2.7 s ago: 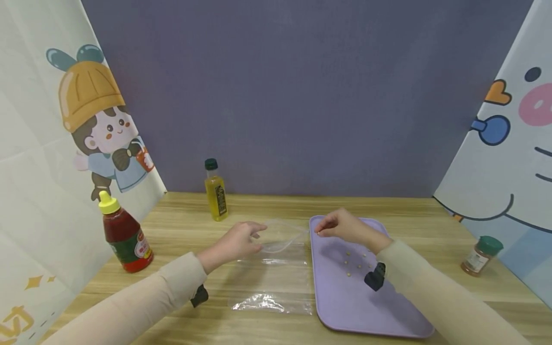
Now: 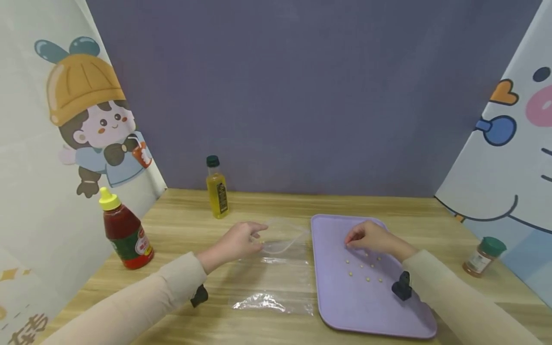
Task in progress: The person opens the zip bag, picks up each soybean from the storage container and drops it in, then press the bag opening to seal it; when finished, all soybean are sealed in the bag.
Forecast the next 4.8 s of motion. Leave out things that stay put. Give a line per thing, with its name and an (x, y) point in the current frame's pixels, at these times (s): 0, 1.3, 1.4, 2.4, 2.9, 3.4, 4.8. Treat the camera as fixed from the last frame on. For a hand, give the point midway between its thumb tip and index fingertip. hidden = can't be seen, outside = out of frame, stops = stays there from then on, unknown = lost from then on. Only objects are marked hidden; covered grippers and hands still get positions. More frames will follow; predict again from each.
soybean: (347, 245) (292, 220) (293, 220) hidden hidden hidden hidden
soybean: hidden hidden hidden (371, 249) (371, 249) (370, 249) (322, 218)
right hand: (350, 247) (295, 221) (296, 220) (359, 235) (375, 250) (376, 253) (326, 220)

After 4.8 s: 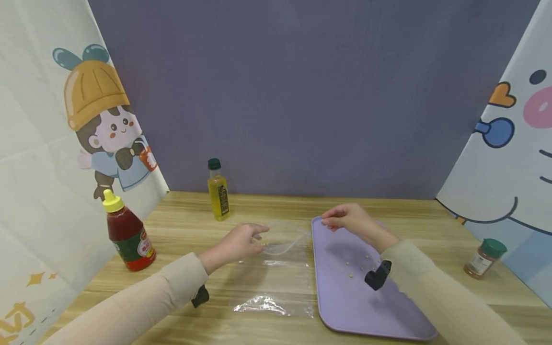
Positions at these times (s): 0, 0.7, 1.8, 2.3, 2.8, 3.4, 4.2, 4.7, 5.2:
soybean: (322, 219) (300, 222) hidden hidden hidden hidden hidden hidden hidden
soybean: (348, 264) (348, 264) (348, 264) (348, 264) (345, 257) (329, 235) (296, 222) hidden hidden
right hand: (326, 221) (303, 222) (349, 254) (350, 266) (347, 258) (332, 236) (298, 222) (312, 224) (341, 232)

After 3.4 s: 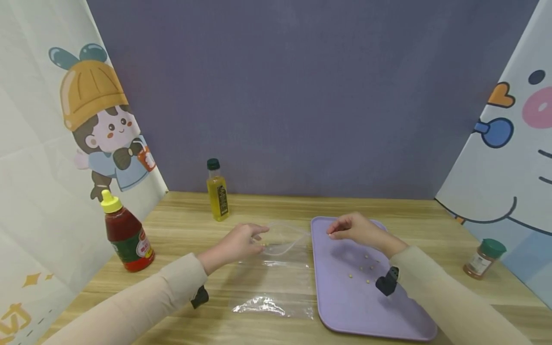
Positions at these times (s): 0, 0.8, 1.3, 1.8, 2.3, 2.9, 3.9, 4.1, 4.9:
soybean: (329, 235) (295, 222) hidden hidden hidden hidden hidden hidden hidden
soybean: (366, 256) (366, 256) (366, 256) (366, 256) (366, 256) (366, 256) (337, 223) (322, 220) (301, 223)
right hand: (332, 237) (297, 222) (312, 224) (341, 232) (360, 244) (370, 259) (341, 223) (324, 220) (305, 224)

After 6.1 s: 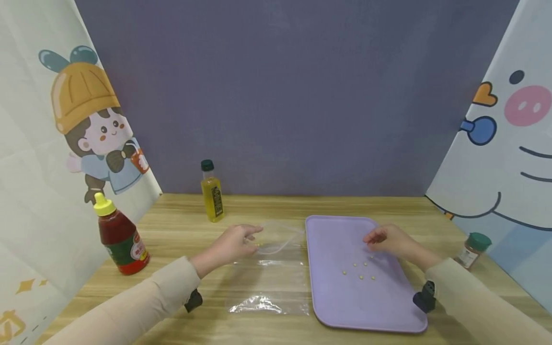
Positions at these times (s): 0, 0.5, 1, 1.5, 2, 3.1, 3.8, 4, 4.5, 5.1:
soybean: (372, 258) (372, 258) (371, 255) (351, 233) (311, 216) hidden hidden hidden hidden hidden
right hand: (370, 248) (377, 258) (375, 259) (353, 236) (313, 217) (317, 226) (350, 246) (361, 254) (368, 267) (365, 257)

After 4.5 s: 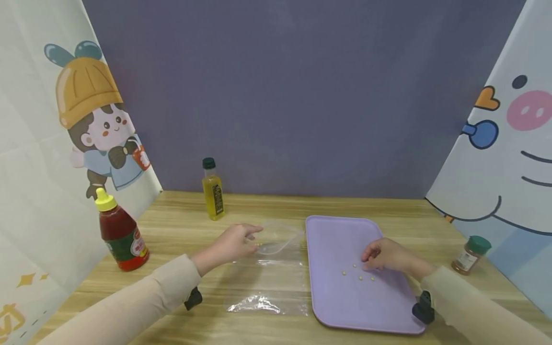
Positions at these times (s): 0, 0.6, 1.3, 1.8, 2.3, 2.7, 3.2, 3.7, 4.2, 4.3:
soybean: (364, 265) (361, 257) (309, 228) (288, 225) hidden hidden hidden hidden hidden hidden
right hand: (368, 268) (365, 258) (313, 230) (290, 226) (318, 229) (341, 235) (356, 261) (356, 270) stops

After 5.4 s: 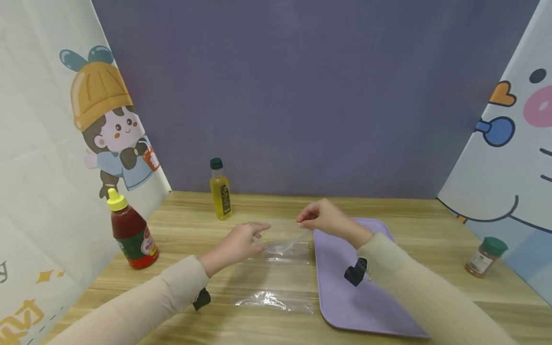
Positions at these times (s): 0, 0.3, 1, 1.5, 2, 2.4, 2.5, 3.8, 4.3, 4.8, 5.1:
soybean: (352, 274) (352, 274) (352, 274) (352, 274) (349, 271) (342, 248) (336, 239) hidden hidden hidden hidden
right hand: (302, 226) (298, 222) (346, 243) (355, 272) (352, 273) (344, 251) (339, 242) (334, 227) (365, 253) (386, 280) (385, 282)

